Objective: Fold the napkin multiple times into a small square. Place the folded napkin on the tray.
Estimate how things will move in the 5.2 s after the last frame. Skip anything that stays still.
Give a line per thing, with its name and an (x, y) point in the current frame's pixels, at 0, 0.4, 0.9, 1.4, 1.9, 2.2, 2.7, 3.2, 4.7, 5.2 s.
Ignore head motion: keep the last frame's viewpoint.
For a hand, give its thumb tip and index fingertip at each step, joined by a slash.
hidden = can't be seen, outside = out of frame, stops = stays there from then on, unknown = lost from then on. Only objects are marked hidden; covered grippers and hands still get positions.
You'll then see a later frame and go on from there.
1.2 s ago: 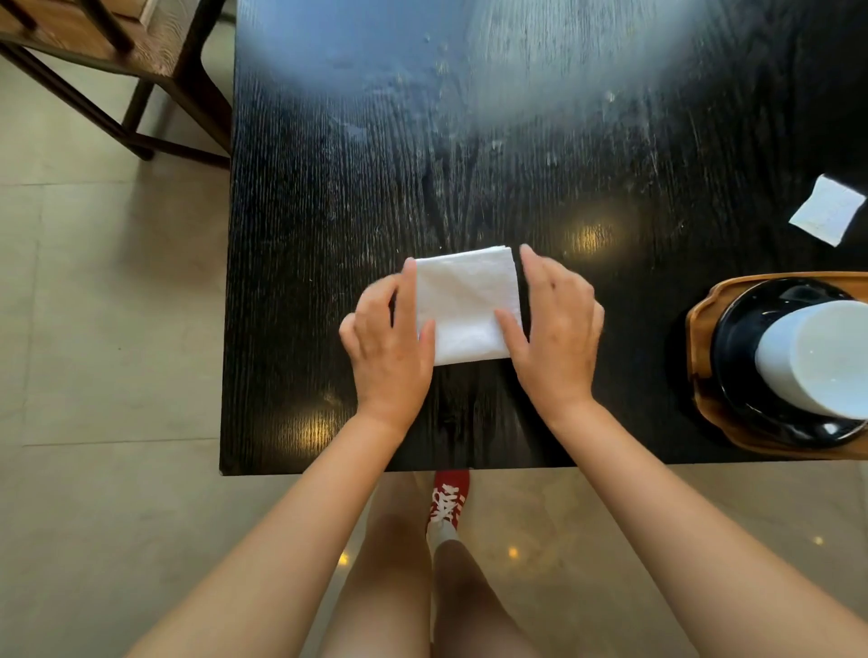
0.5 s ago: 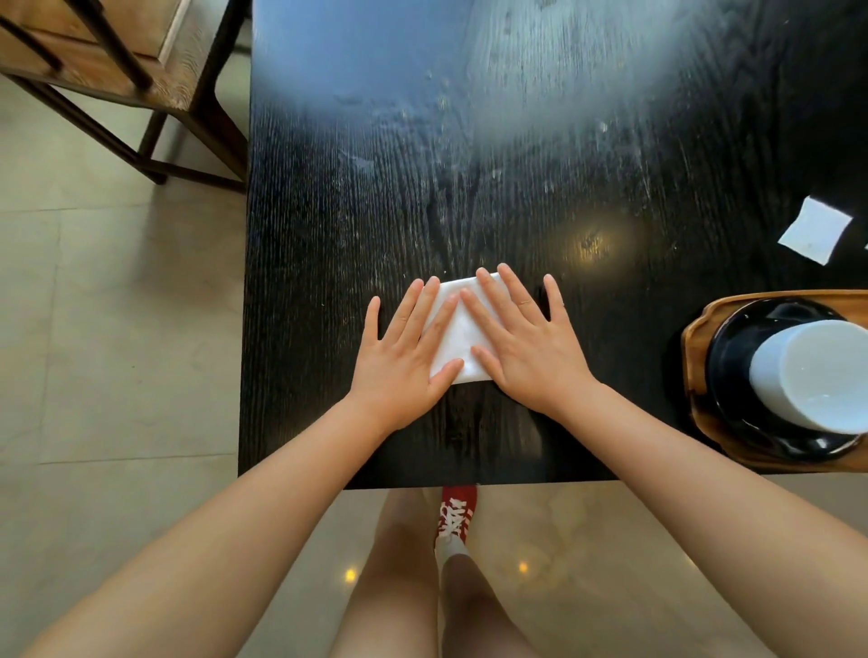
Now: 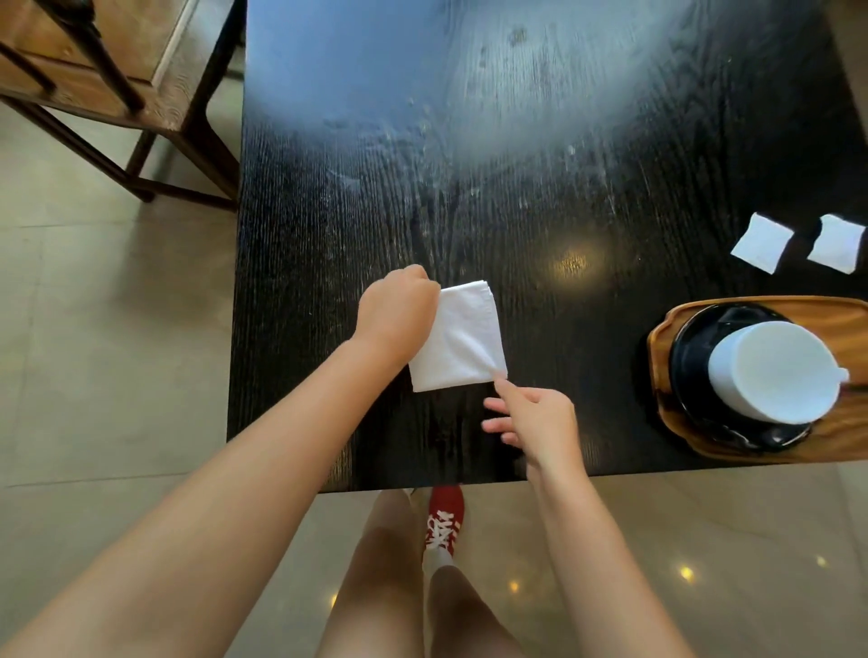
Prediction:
white folded napkin: (457, 336) (464, 357) (472, 364) (514, 408) (668, 510) (796, 549) outside outside (848, 347) (848, 347)
left hand: (418, 290)/(422, 304) (419, 334)/(430, 337) (426, 362)/(432, 351) (453, 414)/(462, 393) (601, 527)/(632, 493) (738, 573)/(762, 540) outside outside outside/(860, 380) outside
right hand: (499, 378)/(490, 391) (492, 369)/(493, 365) (510, 353)/(504, 347) (581, 412)/(584, 410) (765, 564)/(747, 527) outside outside outside outside/(863, 322) outside

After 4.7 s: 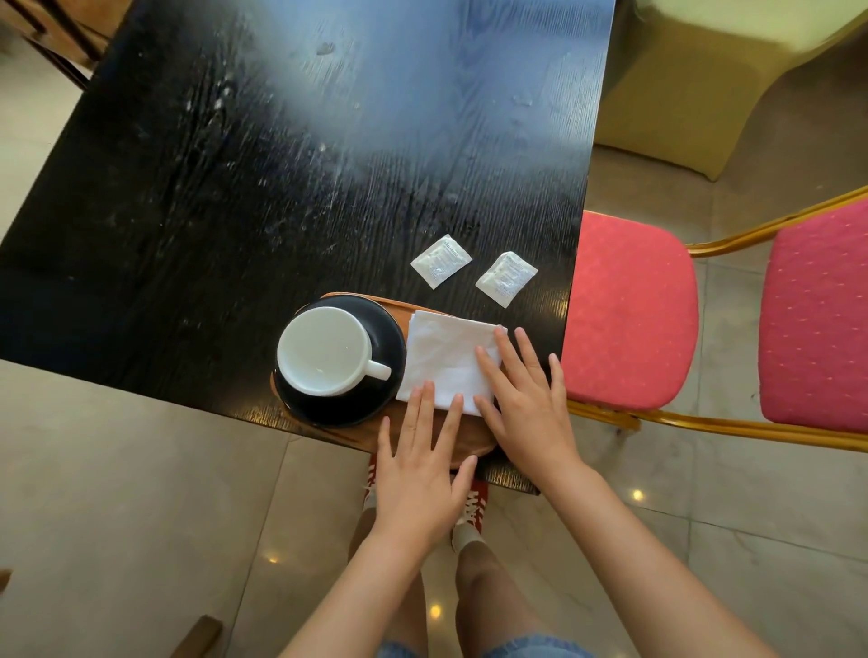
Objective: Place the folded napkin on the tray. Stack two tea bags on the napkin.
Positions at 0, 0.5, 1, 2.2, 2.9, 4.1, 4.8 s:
small tea bag packet: (441, 261) (441, 261) (447, 258) (474, 340) (455, 382) (420, 449) (429, 434)
small tea bag packet: (506, 278) (506, 278) (503, 277) (478, 346) (463, 385) (424, 451) (430, 435)
left hand: (469, 456)/(454, 397) (465, 345)/(467, 339) (437, 256)/(423, 240) (452, 337)/(457, 321) (431, 369)/(440, 372) (393, 440)/(402, 429) (397, 429)/(400, 414)
right hand: (479, 396)/(481, 348) (521, 315)/(524, 291) (511, 285)/(530, 266) (483, 344)/(479, 339) (500, 381)/(507, 357) (452, 454)/(448, 446) (457, 432)/(449, 440)

